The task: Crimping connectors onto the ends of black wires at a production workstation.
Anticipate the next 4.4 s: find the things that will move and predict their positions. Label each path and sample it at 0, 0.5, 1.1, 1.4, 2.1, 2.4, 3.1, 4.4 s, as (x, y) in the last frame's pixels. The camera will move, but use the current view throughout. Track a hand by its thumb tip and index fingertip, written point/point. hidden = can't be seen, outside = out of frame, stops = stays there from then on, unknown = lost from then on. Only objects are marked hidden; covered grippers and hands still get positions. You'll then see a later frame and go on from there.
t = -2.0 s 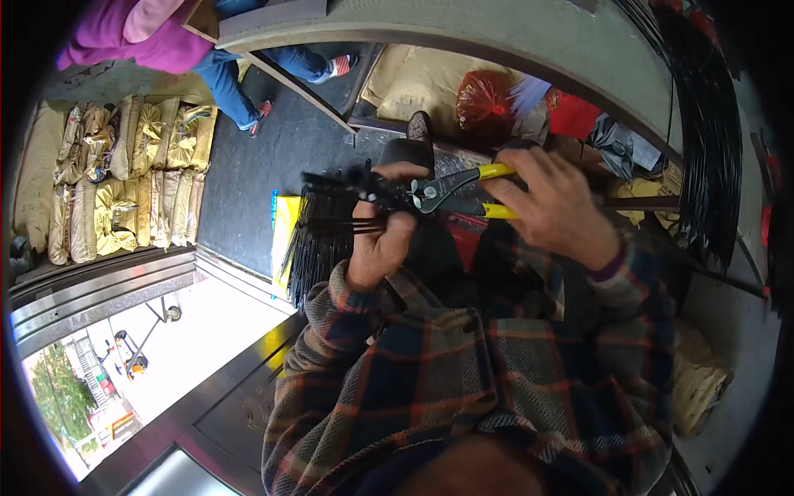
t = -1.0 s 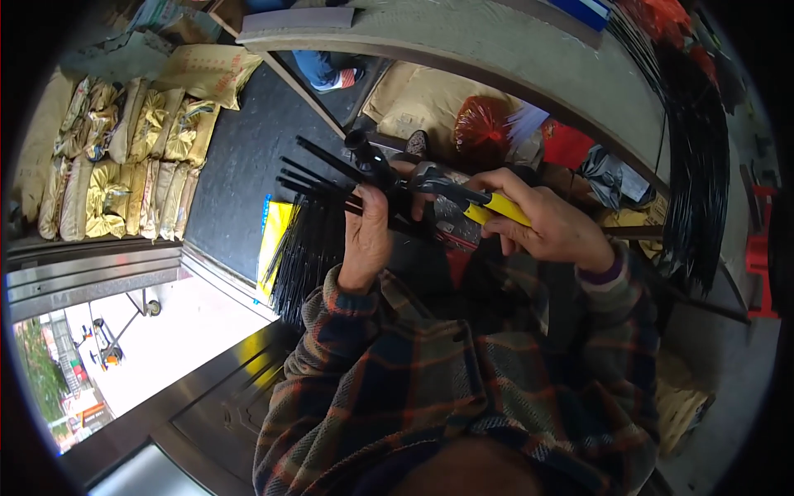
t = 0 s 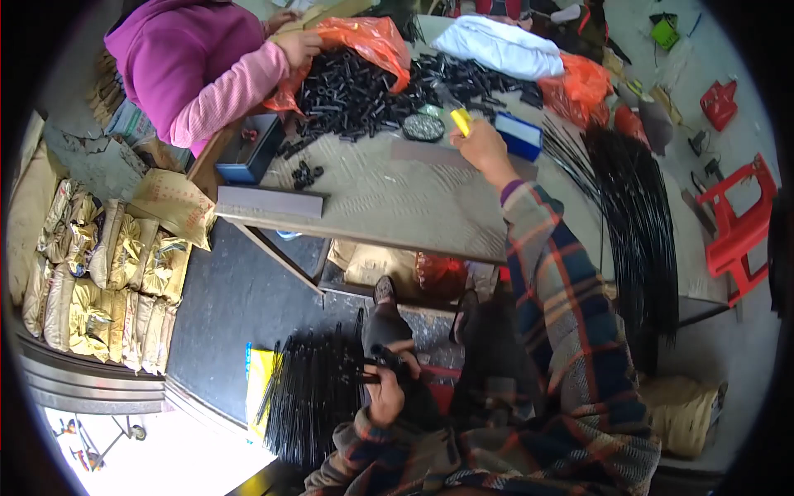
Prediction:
yellow-handled end-cutting pliers: (460, 119) (425, 107) (466, 254) (487, 363) (473, 372) (440, 382) (466, 366) (464, 381)
black umbrella rib assembly with runner: (387, 368) (372, 353) (362, 354) (402, 402) (395, 402) (361, 398) (382, 400) (375, 408)
left hand: (376, 366)/(409, 345) (371, 350)/(399, 337) (350, 358)/(395, 342) (404, 406)/(433, 375) (407, 405)/(415, 381) (347, 399)/(386, 364) (389, 404)/(410, 364) (381, 428)/(408, 384)
right hand: (455, 140)/(463, 136) (433, 124)/(441, 117) (434, 319)/(436, 305) (432, 400)/(438, 384) (416, 397)/(422, 389) (442, 382)/(439, 373) (481, 347)/(472, 330) (488, 382)/(476, 371)

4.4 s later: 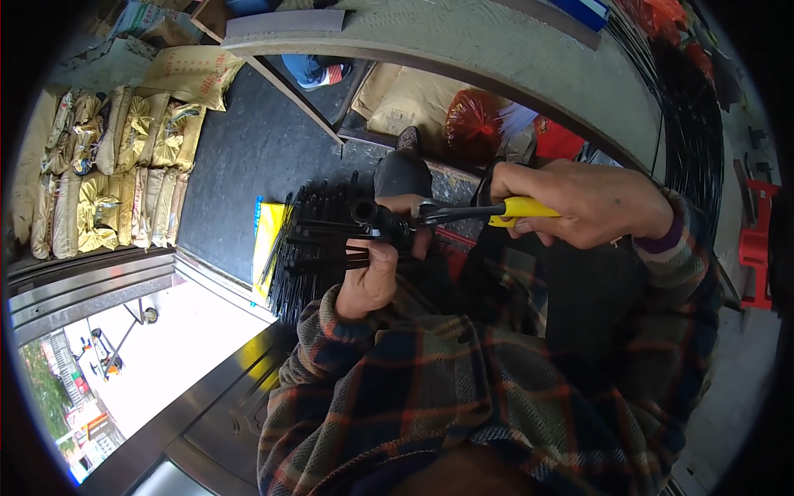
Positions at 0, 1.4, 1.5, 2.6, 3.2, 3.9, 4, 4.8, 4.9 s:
yellow-handled end-cutting pliers: (499, 212) (565, 63) stops
black umbrella rib assembly with runner: (372, 233) (515, 182) (535, 180) (498, 198) (415, 143) (535, 125) (542, 130) (559, 139) (547, 134)
round black plastic notch cap: hidden hidden hidden hidden hidden (557, 90) (562, 95) (577, 117) (572, 112)
left hand: (374, 258)/(421, 213) (301, 140)/(345, 125) (330, 135)/(374, 124) (483, 171)/(487, 156) (428, 146)/(427, 129) (556, 133)/(542, 99) (564, 138)/(550, 103) (573, 150)/(565, 123) (564, 147)/(555, 119)
right hand: (524, 229)/(512, 208) (619, 200)/(592, 151) (655, 195)/(633, 145) (539, 163)/(493, 162) (367, 3)/outside (574, 101)/(570, 81) (581, 106)/(581, 89) (579, 112)/(588, 105) (571, 127)/(590, 110)

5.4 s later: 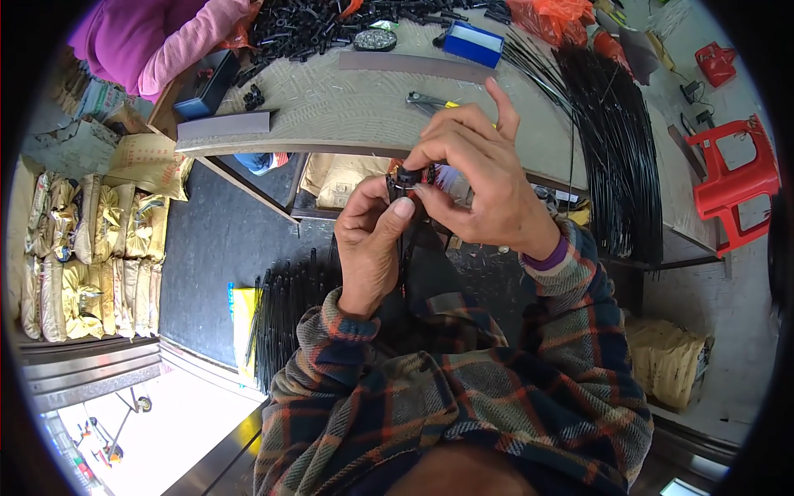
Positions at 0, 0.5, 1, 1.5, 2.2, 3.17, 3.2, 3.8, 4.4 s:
yellow-handled end-cutting pliers: (444, 107) (444, 107) (444, 107) (444, 107) (444, 107) (444, 107) (444, 107) (442, 113) (343, 221)
black umbrella rib assembly with runner: (407, 229) (423, 232) (407, 269) (357, 294) (347, 281) (356, 302) (358, 301) (354, 289) (345, 302)
round black plastic notch cap: (408, 175) (407, 185) (382, 218) (338, 262) (332, 272) (329, 297) (333, 296) (325, 260) (328, 280)
left hand: (407, 206)/(398, 178) (397, 201)/(390, 171) (379, 229)/(373, 206) (323, 277)/(330, 251) (328, 282)/(329, 264) (353, 305)/(338, 280) (357, 302)/(341, 280) (309, 278)/(347, 235) (318, 289)/(353, 275)
right hand: (425, 184)/(419, 168) (422, 187)/(424, 172) (397, 248)/(400, 228) (343, 292)/(357, 265) (338, 288)/(343, 258) (361, 293)/(355, 281) (363, 293)/(355, 282) (444, 128)/(459, 115) (342, 283)/(337, 263)

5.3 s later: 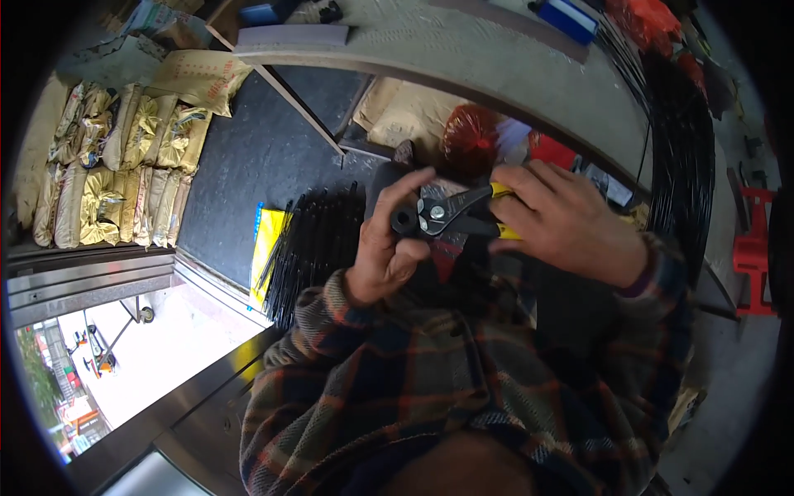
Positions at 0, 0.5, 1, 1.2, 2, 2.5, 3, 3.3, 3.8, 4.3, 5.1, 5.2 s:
yellow-handled end-cutting pliers: (486, 211) (503, 225) (507, 261) (503, 259) (478, 205) outside outside outside (507, 144) (507, 185) (520, 182) (521, 175)
black umbrella rib assembly with runner: (416, 242) (439, 253) (444, 265) (437, 258) (424, 231) (417, 197) (392, 171) (392, 180) (433, 218) (442, 251) (436, 236) (436, 234)
round black plastic notch cap: (403, 221) (424, 242) (427, 256) (423, 247) (409, 207) (395, 172) (372, 151) (370, 159) (418, 191) (426, 220) (428, 212) (426, 210)
left hand: (434, 244)/(423, 182) (466, 280)/(461, 213) (452, 299)/(476, 236) (445, 297)/(467, 223) (403, 210)/(427, 179) (381, 173)/(422, 167) (352, 147)/(400, 154) (346, 154)/(401, 158) (399, 186)/(438, 190) (416, 223)/(453, 204) (414, 218)/(447, 202) (411, 212)/(445, 197)
right hand: (504, 227)/(506, 198) (526, 224)/(523, 209) (523, 301)/(503, 235) (520, 302)/(501, 237) (490, 225)/(487, 202) (491, 4)/(495, 2) outside outside (445, 189)/(455, 177) (466, 207)/(476, 185) (444, 219)/(455, 210) (439, 217)/(450, 207)

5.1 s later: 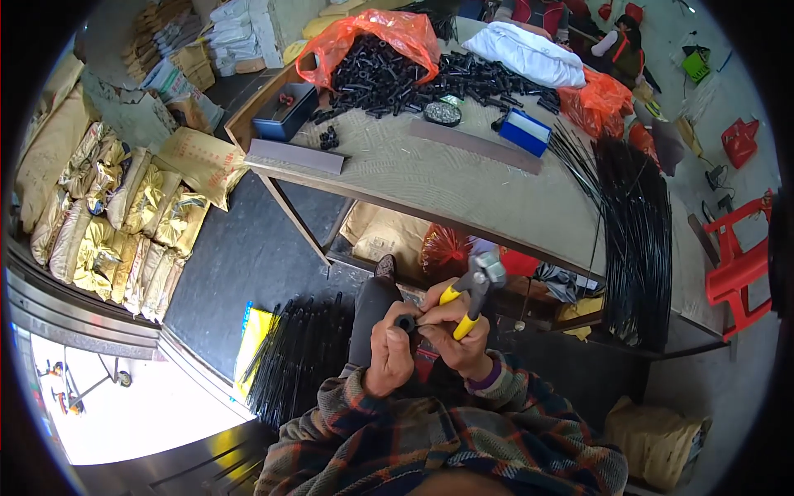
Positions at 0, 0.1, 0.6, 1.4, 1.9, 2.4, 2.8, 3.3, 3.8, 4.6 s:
yellow-handled end-cutting pliers: (466, 298) (468, 293) (454, 300) (454, 297) (452, 302) (440, 312) (435, 298) (434, 307) (452, 313) (506, 190)
black umbrella rib assembly with runner: (411, 340) (410, 338) (398, 336) (398, 337) (393, 334) (378, 327) (381, 329) (385, 326) (390, 329) (231, 327)
round black plastic notch cap: (404, 322) (403, 321) (392, 324) (393, 325) (386, 324) (370, 314) (370, 312) (375, 307) (383, 315) (216, 319)
left hand: (394, 327)/(419, 314) (391, 323)/(418, 311) (376, 330)/(410, 313) (381, 336)/(412, 315) (381, 337)/(404, 309) (358, 320)/(389, 300) (361, 320)/(391, 294) (371, 309)/(395, 288) (369, 321)/(406, 311) (216, 318)/(219, 303)
right hand: (416, 327)/(424, 320) (413, 325)/(421, 318) (405, 330)/(412, 313) (408, 325)/(414, 318) (393, 325)/(401, 318) (465, 314)/(456, 299) (457, 288)/(455, 272) (454, 310)/(450, 300) (475, 329)/(467, 317) (542, 209)/(541, 179)

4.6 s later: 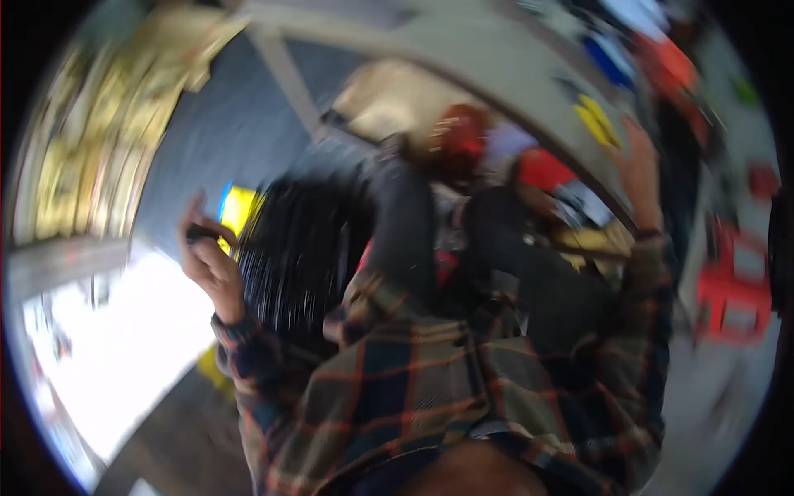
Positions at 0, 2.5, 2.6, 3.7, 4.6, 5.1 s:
bunch of loose black umbrella ribs: hidden (701, 43) (700, 44) (615, 65) (666, 136) (664, 127)
left hand: (196, 234)/(198, 207) (663, 246)/(671, 203) (689, 230)/(688, 185) (660, 48)/(652, 55) (692, 123)/(688, 118) (694, 114)/(690, 105)
right hand: (616, 147)/(626, 119) (706, 85)/(707, 88) (705, 87)/(707, 88) (701, 138)/(691, 132) (667, 156)/(657, 160) (677, 163)/(668, 164)

